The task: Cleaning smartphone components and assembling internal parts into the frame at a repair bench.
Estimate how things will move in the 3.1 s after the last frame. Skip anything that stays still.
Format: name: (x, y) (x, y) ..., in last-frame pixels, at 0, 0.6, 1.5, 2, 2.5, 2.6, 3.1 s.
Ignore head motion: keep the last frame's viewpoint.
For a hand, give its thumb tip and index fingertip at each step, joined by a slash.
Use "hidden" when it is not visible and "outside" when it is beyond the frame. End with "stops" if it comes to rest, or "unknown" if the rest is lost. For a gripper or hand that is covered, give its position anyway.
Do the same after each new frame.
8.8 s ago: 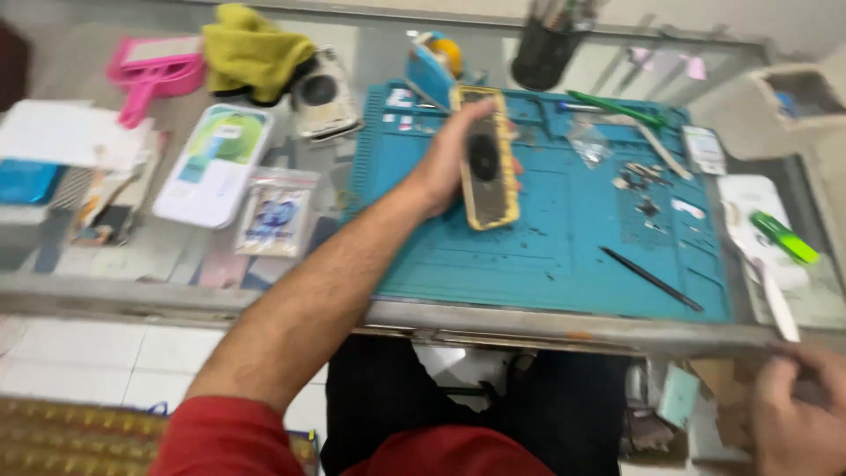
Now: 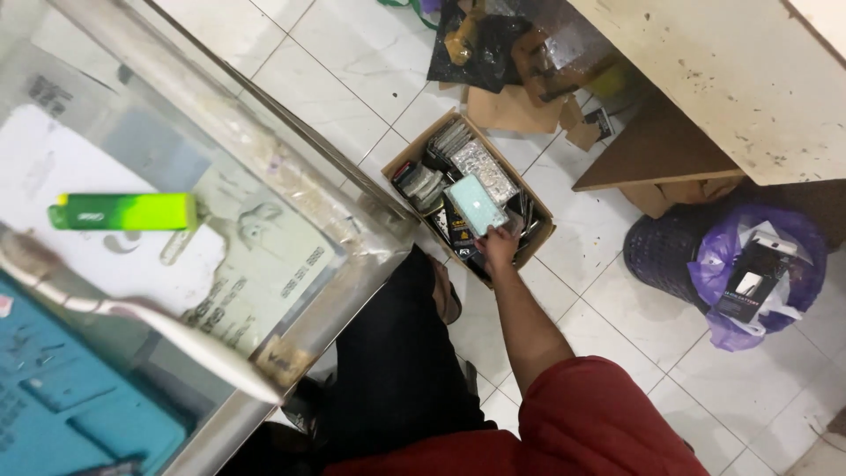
right hand: (491, 222)/(500, 226) (517, 219)/(521, 201) outside outside outside outside outside

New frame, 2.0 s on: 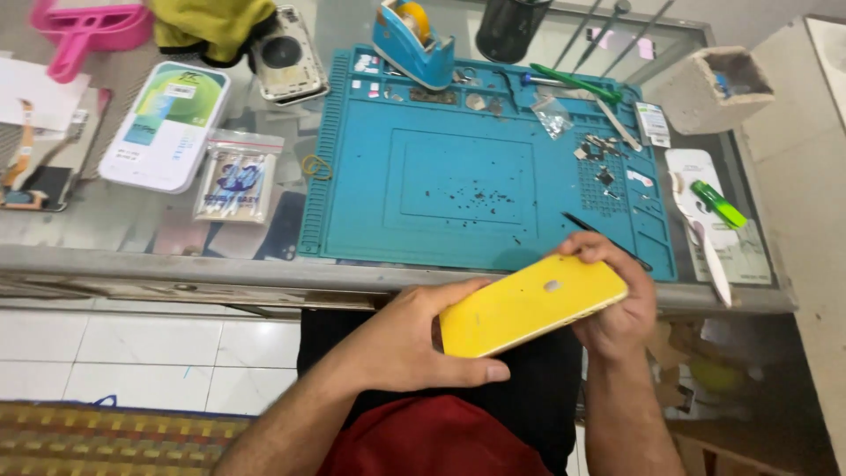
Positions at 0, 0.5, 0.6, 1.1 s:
yellow phone housing: (533, 304) (532, 287) (531, 285) (542, 293)
left hand: (498, 365)/(511, 289) (513, 359)/(481, 265) (511, 354)/(480, 258) (513, 346)/(485, 330)
right hand: (594, 280)/(581, 262) (629, 288)/(559, 203) (619, 302)/(556, 202) (595, 353)/(579, 224)

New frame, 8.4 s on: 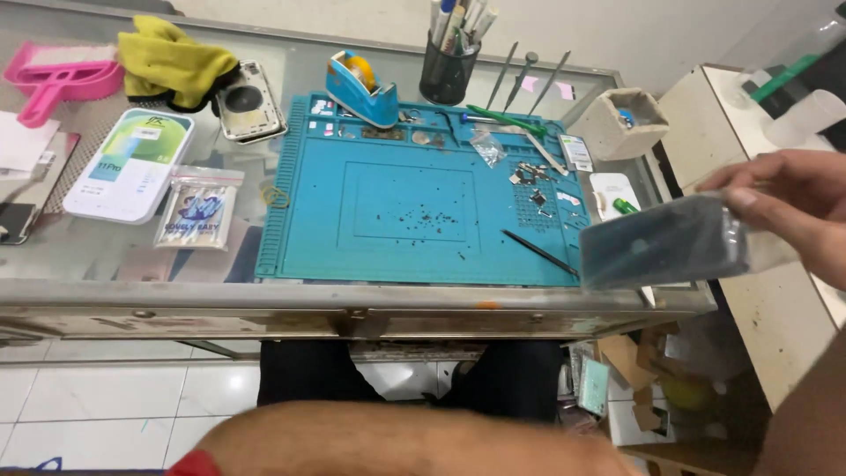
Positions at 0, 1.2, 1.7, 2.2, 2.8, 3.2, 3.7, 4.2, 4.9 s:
gray phone housing in plastic sleeve: (664, 242) (233, 140) (226, 129) stops
black spudger stick: (542, 254) (542, 254) (518, 242) (558, 249) (613, 259) (664, 268) stops
pink dustpan: (66, 77) (66, 77) (69, 74) (119, 84) (208, 101) (353, 213) (323, 241) (342, 260) (353, 260)
pink hand brush: (69, 62) (69, 62) (73, 61) (128, 71) (223, 89) (362, 199) (398, 176) (459, 149) (420, 146)
right hand: (727, 198)/(721, 200) (446, 178)/(442, 149) (527, 257)/(514, 241) (652, 233)/(651, 224) (574, 178)/(577, 161) (356, 255)/(344, 236) (412, 208)/(407, 195) (465, 148)/(455, 135) (414, 165)/(401, 153)

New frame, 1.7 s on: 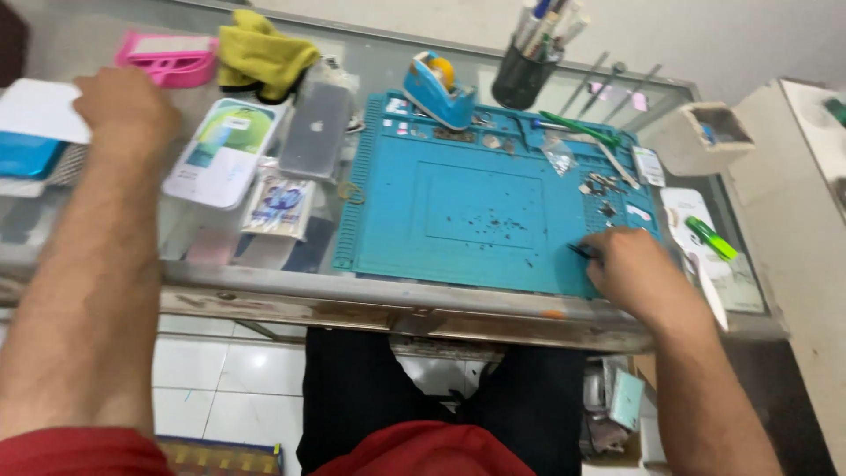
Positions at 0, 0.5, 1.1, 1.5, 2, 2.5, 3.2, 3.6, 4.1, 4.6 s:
black spudger stick: (584, 251) (630, 262) (693, 277) (751, 291) stops
pink dustpan: (168, 61) (222, 74) (321, 97) (450, 214) (420, 239) (425, 258) (432, 259) (432, 260) (434, 255) (437, 249)
pink hand brush: (172, 49) (230, 62) (333, 85) (459, 201) (488, 180) (544, 155) (507, 150) (504, 150) (520, 160) (551, 206)
right hand: (598, 267)/(583, 250) (733, 253)/(731, 243) (676, 194)/(682, 177) (450, 256)/(436, 236) (502, 212)/(497, 199) (554, 154)/(541, 141) (502, 169)/(487, 156) (507, 169)/(496, 152) (518, 181)/(513, 172) (547, 223)/(549, 218)

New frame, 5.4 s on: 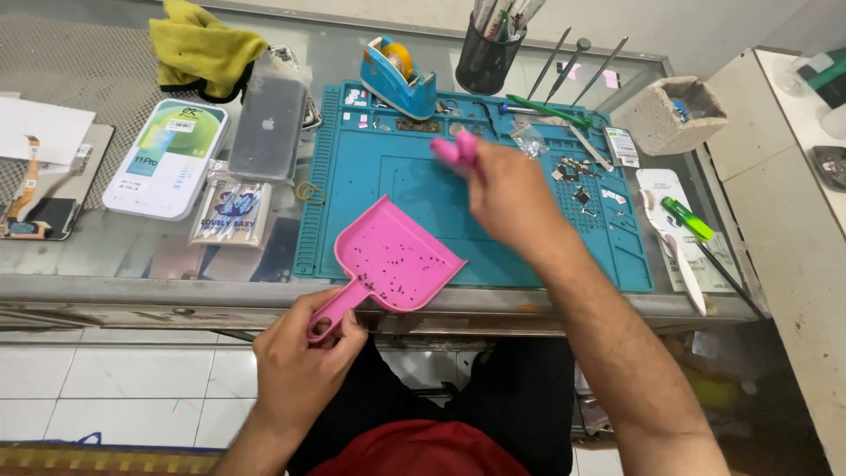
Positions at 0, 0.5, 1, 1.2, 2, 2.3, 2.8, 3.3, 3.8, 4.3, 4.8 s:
pink dustpan: (394, 258) (363, 255) (373, 246) (373, 244) (353, 259) (335, 269) (347, 262) (559, 366) outside outside outside
pink hand brush: (457, 155) (373, 204) (446, 213) (477, 182) (395, 220) (365, 213) (383, 211) (701, 426) outside outside outside
left hand: (344, 313)/(342, 296) (319, 314)/(313, 297) (308, 290)/(312, 271) (305, 293)/(307, 274) (287, 315)/(296, 297) (277, 332)/(286, 311) (290, 327)/(293, 318) (509, 397)/(506, 359) outside outside outside
right hand: (456, 177)/(438, 157) (397, 204)/(372, 189) (456, 229)/(449, 211) (486, 201)/(480, 182) (428, 225)/(412, 206) (379, 219)/(368, 210) (409, 222)/(397, 203) (727, 444)/(717, 431) outside outside outside

